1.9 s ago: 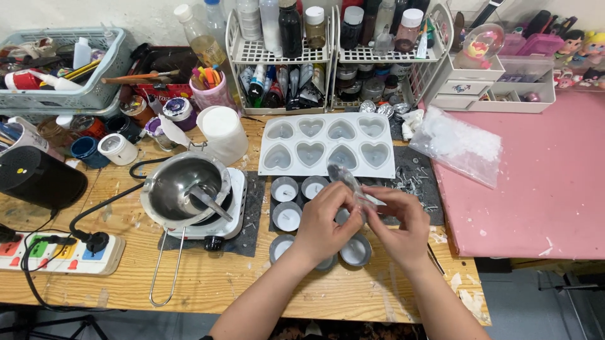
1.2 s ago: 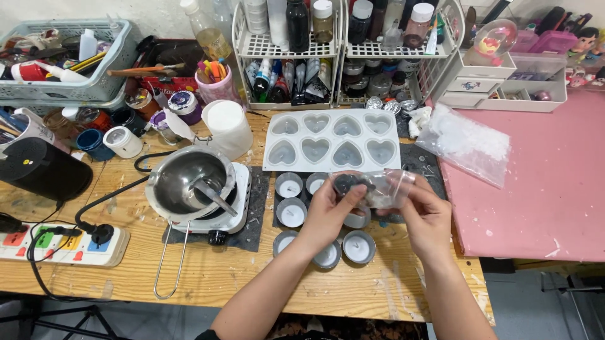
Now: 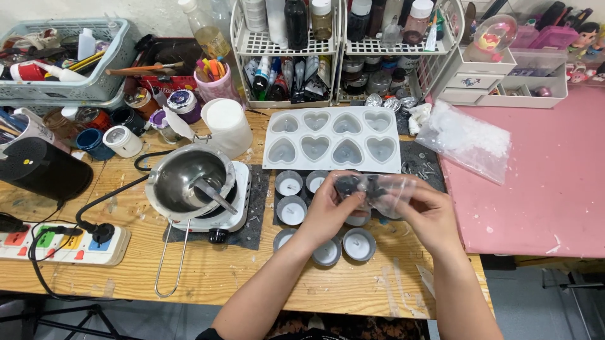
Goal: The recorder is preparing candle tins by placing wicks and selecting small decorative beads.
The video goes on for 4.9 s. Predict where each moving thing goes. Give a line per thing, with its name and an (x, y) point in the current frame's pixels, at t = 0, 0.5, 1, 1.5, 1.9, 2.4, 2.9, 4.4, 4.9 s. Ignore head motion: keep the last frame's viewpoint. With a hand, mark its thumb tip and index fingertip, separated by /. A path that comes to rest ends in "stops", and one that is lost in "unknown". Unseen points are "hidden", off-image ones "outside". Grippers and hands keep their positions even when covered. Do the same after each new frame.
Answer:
small clear zip bag of beads: (372, 192) (354, 208) (368, 233) (368, 227) (369, 232) (372, 235) (364, 252) (361, 254) (360, 257)
black bow-shaped bead: (375, 192) (404, 173) (378, 187) (373, 195) (376, 192) (388, 185) (402, 175) (385, 144) (386, 182)
left hand: (361, 196)/(359, 178) (337, 175)/(340, 188) (367, 195)/(374, 190) (368, 195)/(368, 191) (366, 195)/(369, 194) (371, 200)/(375, 197) (374, 215)/(368, 226) (373, 219)/(366, 231) (372, 223)/(365, 234)
right hand: (388, 203)/(385, 195) (419, 181)/(418, 175) (393, 196)/(391, 183) (388, 200)/(381, 191) (391, 198)/(388, 193) (400, 192)/(399, 189) (413, 179)/(413, 176) (393, 144)/(396, 140) (398, 184)/(400, 182)

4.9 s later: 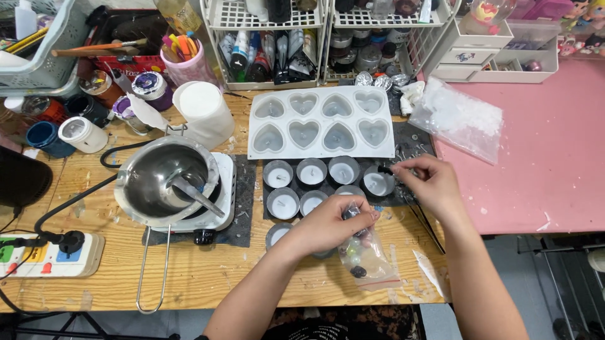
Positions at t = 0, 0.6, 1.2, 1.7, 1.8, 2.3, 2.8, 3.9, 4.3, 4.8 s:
small clear zip bag of beads: (365, 255) (358, 249) (358, 249) (358, 244) (358, 242) (353, 185) (353, 182) (338, 173) (325, 157) (323, 154)
black bow-shaped bead: hidden hidden hidden hidden hidden hidden (368, 191) (409, 174) (399, 169) (389, 167)
left hand: (377, 218)/(368, 230) (367, 210)/(363, 221) (368, 209)/(362, 221) (365, 204)/(360, 216) (364, 202)/(359, 215) (325, 165)/(333, 165) (352, 184)/(340, 167) (330, 164)/(324, 159) (305, 152)/(303, 148) (302, 151)/(299, 147)
right hand: (397, 172)/(399, 169) (386, 179)/(388, 173) (386, 180)/(388, 173) (384, 182)/(385, 177) (385, 181)/(386, 177) (416, 163)/(410, 152) (393, 190)/(396, 176) (407, 184)/(414, 171) (401, 175)/(401, 164) (395, 178)/(395, 165)

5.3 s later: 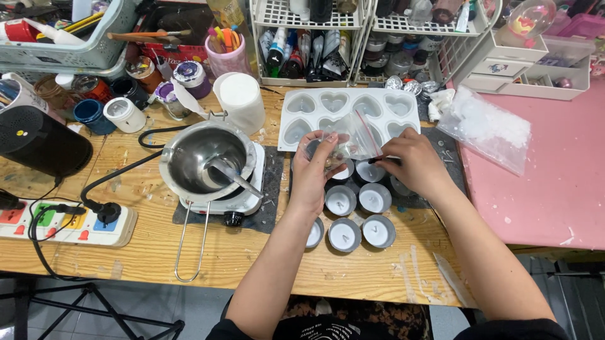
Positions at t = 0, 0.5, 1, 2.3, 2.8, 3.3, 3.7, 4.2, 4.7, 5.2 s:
small clear zip bag of beads: (350, 142) (350, 143) (352, 143) (350, 143) (350, 142) (351, 143) (351, 142) (351, 142) (369, 155) (371, 155)
black bow-shaped bead: (373, 160) (362, 164) (362, 164) (364, 163) (364, 164) (364, 164) (364, 164) (364, 163) hidden hidden
left hand: (330, 138)/(327, 135) (332, 139)/(327, 134) (332, 139)/(328, 134) (333, 139)/(327, 135) (333, 139)/(328, 135) (333, 138)/(328, 135) (333, 139)/(328, 134) (333, 140)/(327, 134) (336, 141)/(349, 141) (338, 138)/(360, 141)
right hand: (379, 166)/(381, 157) (370, 171)/(371, 155) (369, 169)/(374, 153) (376, 171)/(377, 166) (377, 171)/(384, 164) (385, 169)/(383, 165) (381, 173)/(375, 174) (393, 163)/(388, 156) (417, 147)/(412, 133) (405, 155)/(393, 141)

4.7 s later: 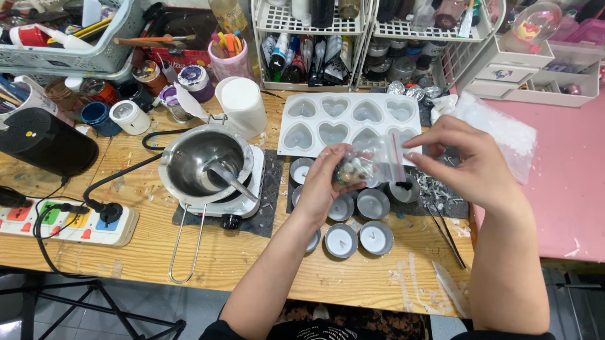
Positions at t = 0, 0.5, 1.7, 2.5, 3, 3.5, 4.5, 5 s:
small clear zip bag of beads: (371, 163) (372, 164) (373, 167) (378, 161) (383, 159) (378, 162) (354, 139) (352, 138)
left hand: (337, 149)/(351, 149) (339, 146)/(361, 149) (370, 179)/(370, 166) (364, 168)/(365, 156) (350, 154)/(360, 153) (349, 155)/(351, 156) (319, 139)/(331, 142) (316, 140)/(327, 140)
right hand: (418, 157)/(413, 143) (406, 164)/(395, 150) (394, 181)/(381, 170) (394, 165)/(384, 152) (392, 165)/(382, 152) (378, 170)/(370, 156) (416, 144)/(413, 129) (408, 144)/(407, 136)

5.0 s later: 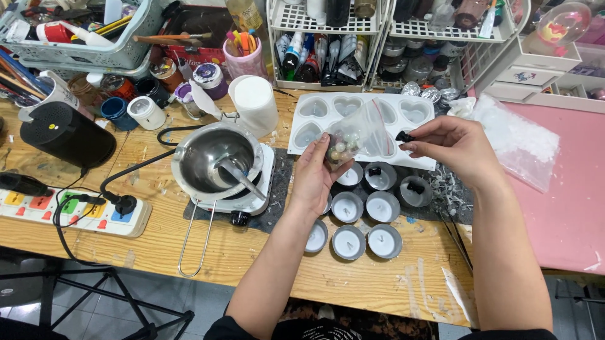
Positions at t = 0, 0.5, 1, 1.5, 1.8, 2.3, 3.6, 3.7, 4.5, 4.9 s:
small clear zip bag of beads: (358, 136) (355, 133) (356, 131) (356, 131) (358, 132) (358, 132) (380, 150) (382, 150) (387, 140) (387, 138)
black bow-shaped bead: (405, 137) (387, 149) (361, 162) (349, 200) (347, 203) (344, 200) (349, 201) stops
left hand: (322, 137)/(334, 138) (321, 135)/(334, 136) (320, 134)/(332, 137) (321, 135)/(331, 136) (322, 135)/(331, 135) (322, 134)/(334, 136) (347, 143)/(353, 144) (346, 143)/(353, 145) (357, 152)/(361, 142) (356, 153)/(356, 144)
right hand: (416, 143)/(415, 135) (392, 154)/(387, 145) (372, 167)/(365, 156) (354, 204)/(352, 196) (350, 204)/(350, 200) (352, 205)/(348, 199) (416, 153)/(410, 143) (423, 149)/(422, 129) (431, 134)/(430, 126) (426, 146)/(430, 131)

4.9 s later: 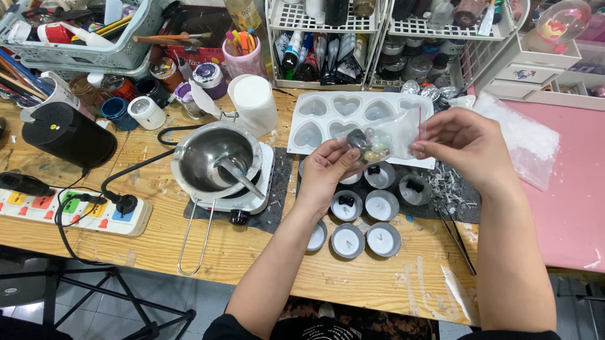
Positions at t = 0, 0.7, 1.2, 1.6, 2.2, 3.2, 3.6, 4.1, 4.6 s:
small clear zip bag of beads: (384, 138) (387, 136) (383, 140) (384, 146) (383, 152) (374, 142) (356, 128) (354, 132) (341, 142)
glossy dark bow-shaped bead: hidden hidden hidden hidden hidden (407, 126) (416, 125) (412, 129) (422, 134)
left hand: (353, 153)/(353, 144) (361, 157)/(358, 145) (357, 155)/(358, 144) (361, 158)/(360, 145) (364, 159)/(365, 154) (355, 155)/(358, 141) (340, 144)/(341, 135) (345, 146)/(344, 135) (339, 144)/(340, 136)
right hand: (423, 145)/(426, 130) (425, 140)/(421, 130) (426, 142)/(414, 133) (422, 150)/(407, 143) (401, 162)/(391, 152) (421, 131)/(419, 123) (433, 133)/(428, 124) (426, 138)/(423, 130) (437, 138)/(432, 132)

